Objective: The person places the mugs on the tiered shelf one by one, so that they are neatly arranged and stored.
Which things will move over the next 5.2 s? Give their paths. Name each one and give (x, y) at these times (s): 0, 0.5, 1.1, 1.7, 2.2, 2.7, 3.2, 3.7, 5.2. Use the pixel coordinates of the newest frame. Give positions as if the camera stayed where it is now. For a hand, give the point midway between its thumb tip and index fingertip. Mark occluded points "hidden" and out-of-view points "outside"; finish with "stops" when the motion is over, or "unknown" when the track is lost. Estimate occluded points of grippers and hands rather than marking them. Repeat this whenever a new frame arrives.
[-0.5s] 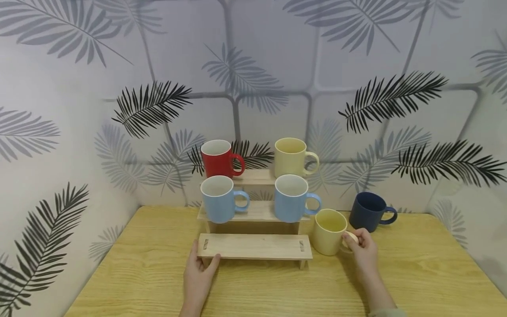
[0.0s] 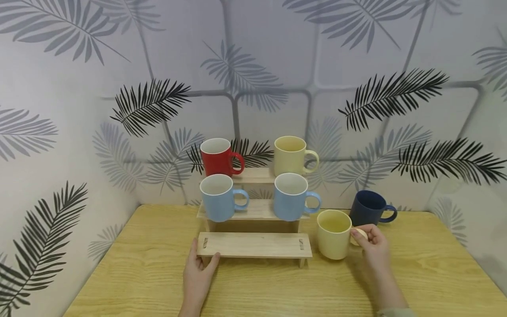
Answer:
pale yellow mug: (334, 234) (341, 234) (299, 234) (245, 231) (226, 235) stops
left hand: (212, 237) (212, 237) (212, 236) (212, 237) (200, 235) (207, 236) stops
right hand: (347, 225) (356, 223) (318, 221) (266, 220) (247, 224) (245, 225) (244, 224) (254, 227) (380, 200)

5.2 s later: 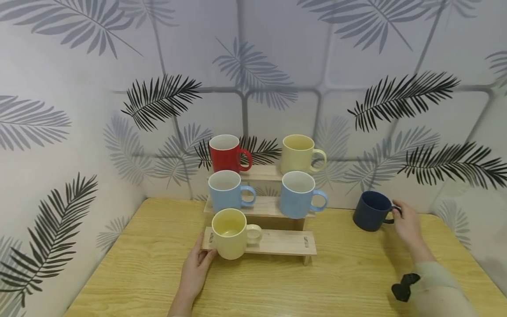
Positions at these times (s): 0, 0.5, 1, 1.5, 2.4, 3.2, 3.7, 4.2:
dark blue mug: (372, 211) (366, 212) (359, 218) (351, 237) (320, 240) (300, 239) stops
right hand: (385, 201) (373, 210) (362, 218) (358, 227) (335, 228) (315, 227) stops

